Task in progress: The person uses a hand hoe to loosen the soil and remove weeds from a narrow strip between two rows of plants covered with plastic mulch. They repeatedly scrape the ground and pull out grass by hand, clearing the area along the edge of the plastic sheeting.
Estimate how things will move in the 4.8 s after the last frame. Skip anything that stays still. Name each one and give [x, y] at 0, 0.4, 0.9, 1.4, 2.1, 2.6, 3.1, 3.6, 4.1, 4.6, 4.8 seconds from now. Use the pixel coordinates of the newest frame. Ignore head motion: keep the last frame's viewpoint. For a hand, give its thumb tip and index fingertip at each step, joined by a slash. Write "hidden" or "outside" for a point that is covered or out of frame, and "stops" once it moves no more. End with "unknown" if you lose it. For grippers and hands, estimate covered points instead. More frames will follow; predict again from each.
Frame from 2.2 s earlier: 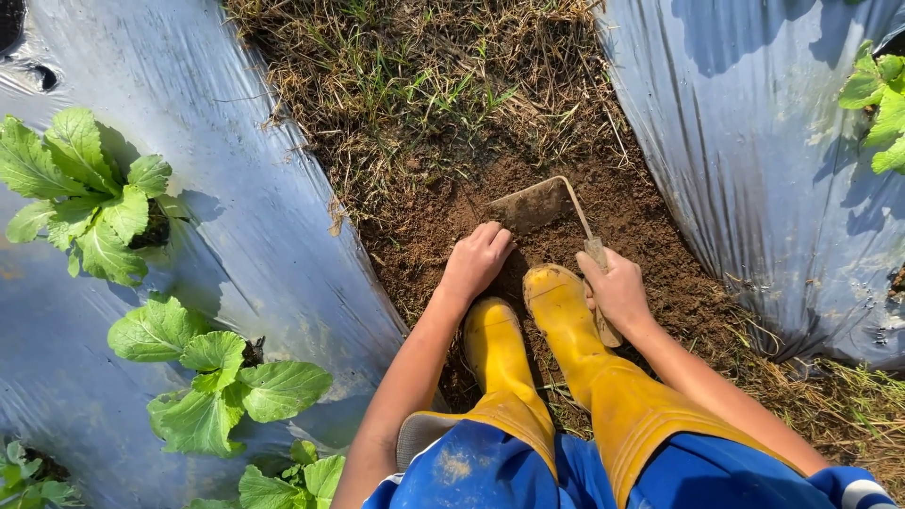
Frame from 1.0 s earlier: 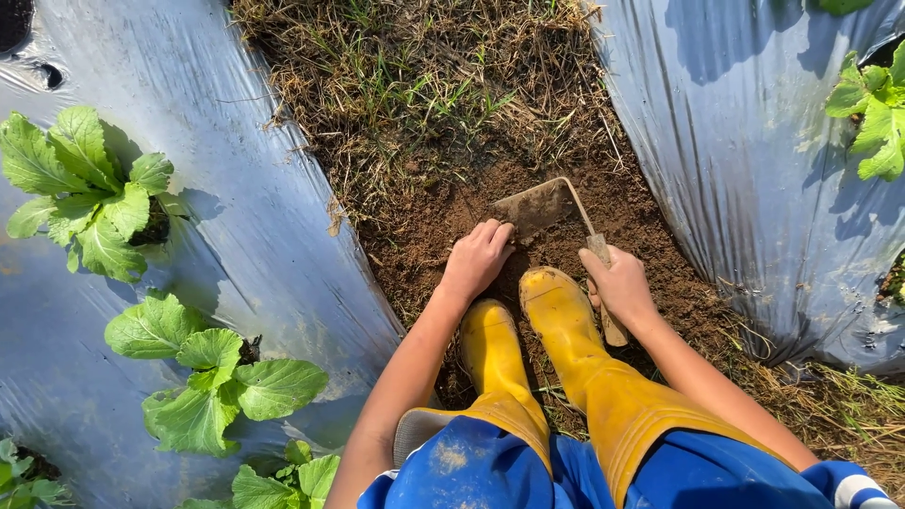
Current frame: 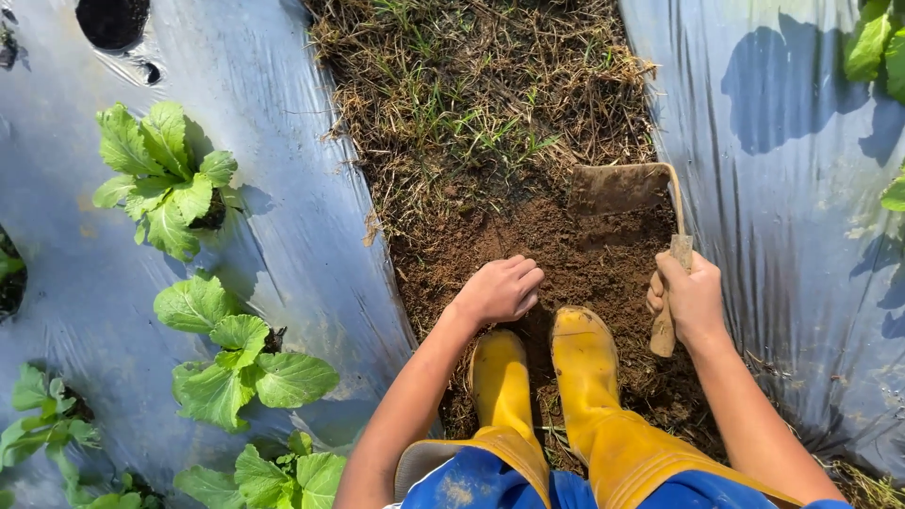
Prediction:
hand hoe with wooden handle: [680, 226] [651, 181] [643, 114] [641, 169] [638, 162] [685, 63] [739, 107] [724, 116] [698, 91] [698, 111] [700, 113]
left hand: [539, 289]/[533, 286] [500, 219]/[484, 217] [565, 201]/[565, 201] [587, 221]/[579, 200] [581, 194]/[571, 193] [545, 195]/[537, 190] [624, 112]/[628, 58] [617, 108]/[619, 97] [582, 118]/[584, 103] [571, 118]/[573, 106] [575, 115]/[575, 105]
right hand: [660, 255]/[659, 269] [632, 217]/[634, 231] [632, 139]/[626, 162] [630, 195]/[645, 211] [623, 180]/[649, 193] [670, 83]/[651, 115] [700, 131]/[693, 159] [689, 144]/[695, 156] [666, 120]/[661, 139] [664, 139]/[659, 163] [664, 143]/[664, 163]

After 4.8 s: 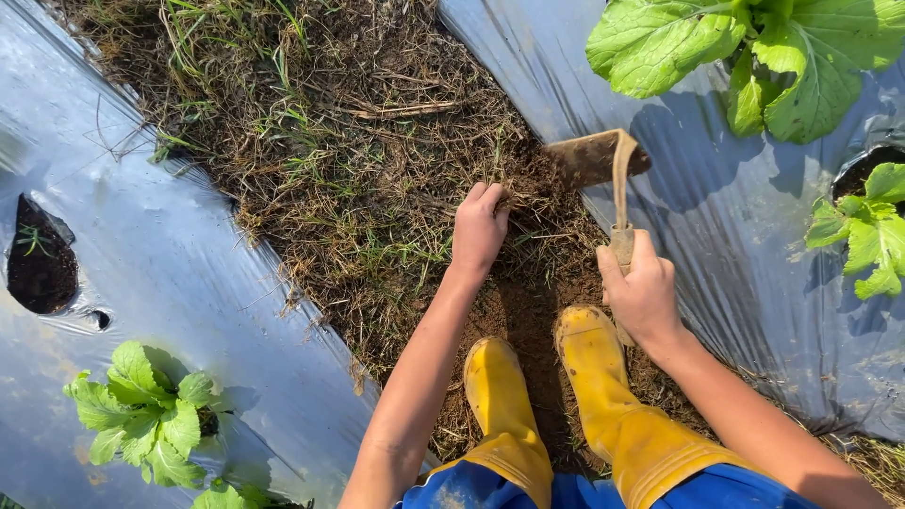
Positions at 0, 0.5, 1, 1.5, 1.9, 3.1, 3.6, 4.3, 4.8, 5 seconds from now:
hand hoe with wooden handle: [621, 209] [662, 217] [711, 241] [702, 243] [670, 242] [652, 259] [690, 266] [650, 273] [676, 269] [680, 267]
left hand: [510, 206]/[507, 200] [571, 258]/[590, 221] [570, 239]/[568, 240] [576, 243]/[561, 219] [573, 223]/[566, 223] [584, 259]/[558, 239] [568, 261]/[563, 259] [564, 269]/[577, 258] [546, 271]/[550, 265] [545, 285]/[549, 266]
right hand: [598, 248]/[605, 258] [647, 253]/[647, 265] [684, 275]/[680, 296] [672, 278]/[673, 299] [654, 276]/[653, 291] [642, 294]/[640, 311] [671, 302]/[669, 337] [642, 303]/[646, 338] [659, 298]/[664, 345] [670, 302]/[681, 328]

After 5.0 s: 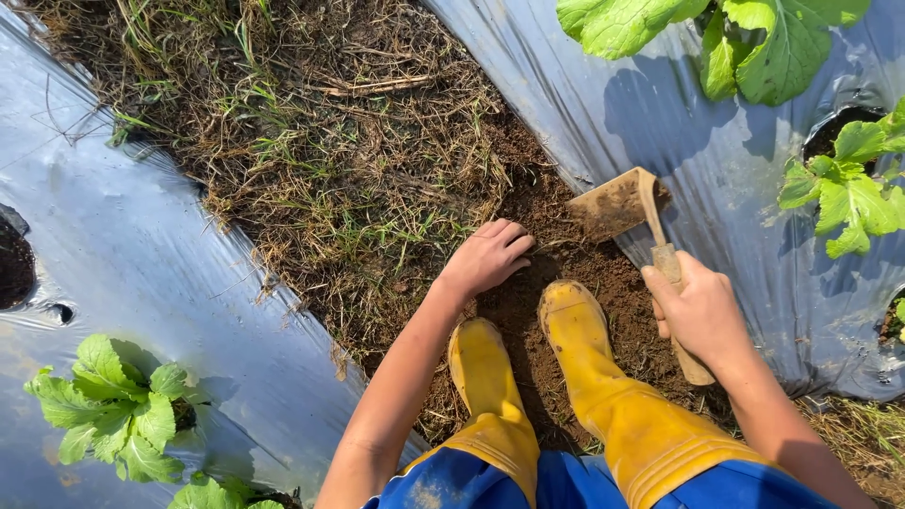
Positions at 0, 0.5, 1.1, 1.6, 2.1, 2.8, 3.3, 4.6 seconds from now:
hand hoe with wooden handle: [658, 233] [617, 225] [623, 167] [578, 147] [538, 152] [566, 150] [512, 137] [524, 150]
left hand: [527, 261]/[530, 242] [502, 250]/[498, 241] [490, 171]/[497, 160] [486, 179]/[489, 172] [482, 186]/[486, 175] [463, 201]/[463, 185] [480, 204]/[488, 193] [494, 231]/[502, 226]
right hand: [648, 269]/[660, 294] [612, 255]/[614, 279] [602, 204]/[598, 223] [558, 181]/[554, 196] [531, 184]/[533, 198] [554, 184]/[547, 213] [513, 152]/[509, 182] [523, 166]/[514, 197]

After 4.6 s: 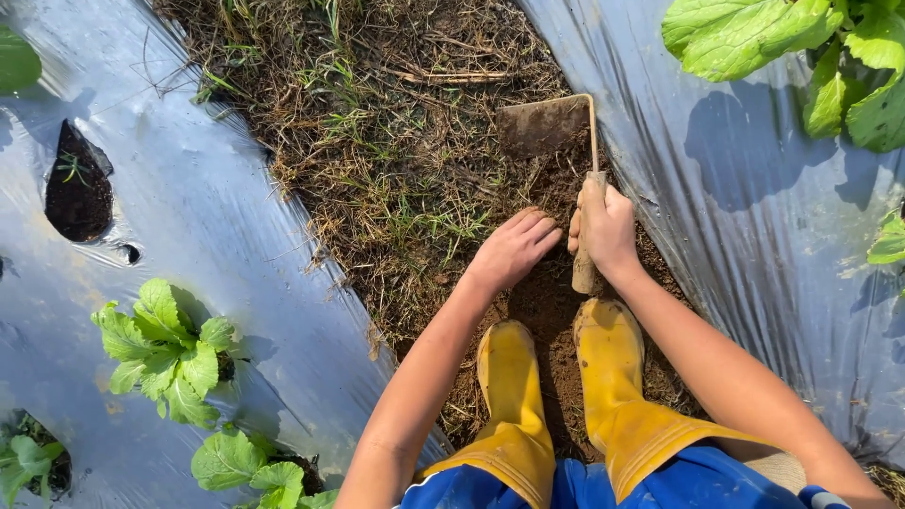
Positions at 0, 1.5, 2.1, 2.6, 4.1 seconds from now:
hand hoe with wooden handle: [595, 163] [588, 175] [586, 176] [579, 164] [576, 224]
left hand: [546, 239]/[555, 235] [536, 253]/[533, 252] [520, 238]/[520, 241] [513, 246]/[516, 202] [511, 246]/[531, 226]
right hand: [592, 179]/[575, 208] [591, 195]/[581, 224] [586, 194]/[576, 226] [577, 178]/[565, 210] [572, 240]/[561, 269]

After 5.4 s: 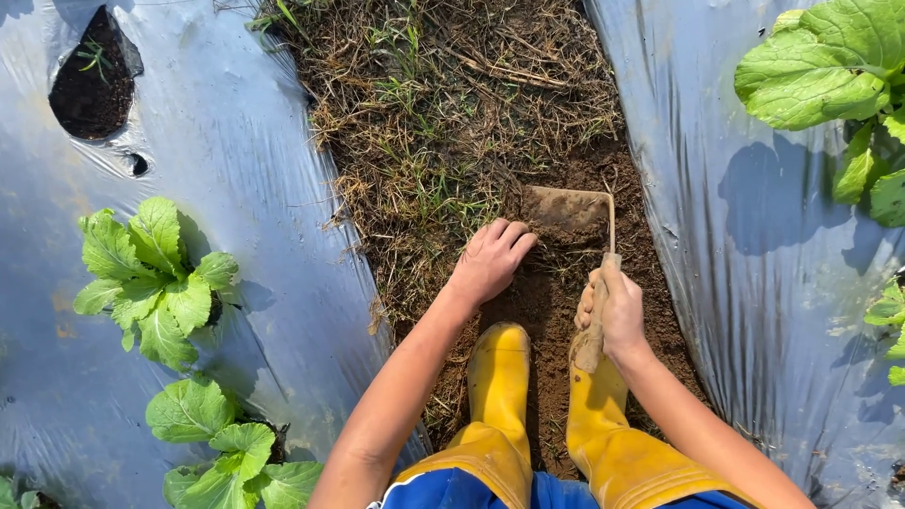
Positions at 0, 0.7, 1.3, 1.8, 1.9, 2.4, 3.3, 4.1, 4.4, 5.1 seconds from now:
hand hoe with wooden handle: [612, 246] [670, 248] [645, 286] [653, 294] [683, 286] [673, 295] [635, 306] [640, 282] [664, 269] [617, 235]
left hand: [509, 254]/[527, 243] [561, 281]/[581, 270] [557, 278]/[553, 280] [562, 276]/[554, 277] [562, 276]/[554, 277] [562, 278]/[555, 277] [556, 260]/[550, 261] [537, 219]/[551, 211] [534, 277]/[542, 253] [495, 226]/[502, 175]
right hand: [611, 259]/[588, 284] [666, 262]/[633, 279] [643, 301]/[618, 323] [654, 308]/[628, 331] [680, 300]/[645, 319] [669, 309]/[638, 329] [640, 316]/[620, 341] [639, 296]/[621, 317] [663, 282]/[636, 299] [625, 254]/[602, 280]

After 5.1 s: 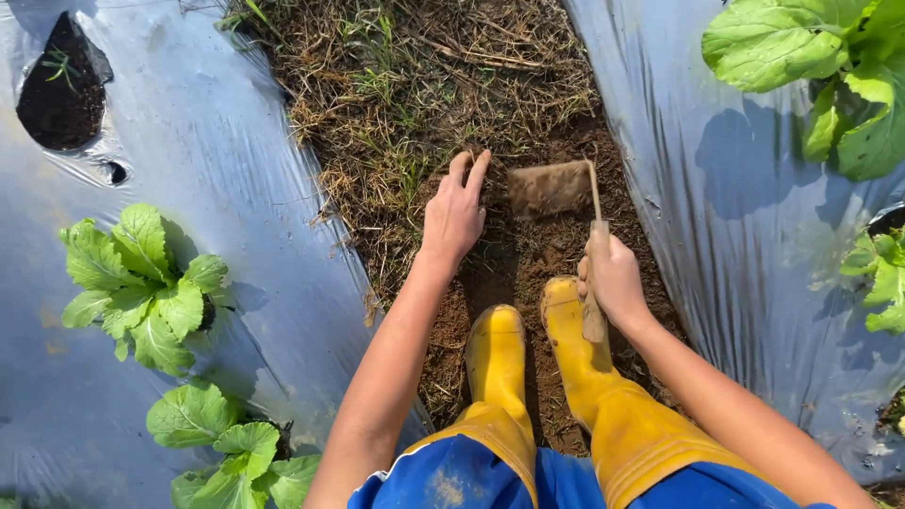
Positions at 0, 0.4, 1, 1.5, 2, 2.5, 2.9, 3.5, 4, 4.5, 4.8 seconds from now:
hand hoe with wooden handle: [598, 213] [624, 111] [603, 116] [568, 150] [517, 184] [547, 121] [535, 163] [538, 167] [524, 169] [549, 123] [519, 175]
left hand: [480, 216]/[482, 164] [458, 228]/[455, 194] [477, 230]/[477, 200] [473, 225]/[484, 182] [473, 224]/[485, 199] [474, 225]/[482, 208] [475, 225]/[487, 199] [472, 231]/[478, 192] [471, 239]/[472, 201] [472, 236]/[476, 201] [472, 239]/[480, 200]
right hand: [608, 231]/[587, 258] [619, 138]/[594, 165] [603, 131]/[572, 162] [570, 162]/[553, 191] [521, 197]/[515, 229] [549, 142]/[530, 170] [538, 176]/[529, 208] [538, 180]/[525, 208] [523, 183]/[511, 213] [547, 137]/[525, 168] [520, 192]/[509, 219]

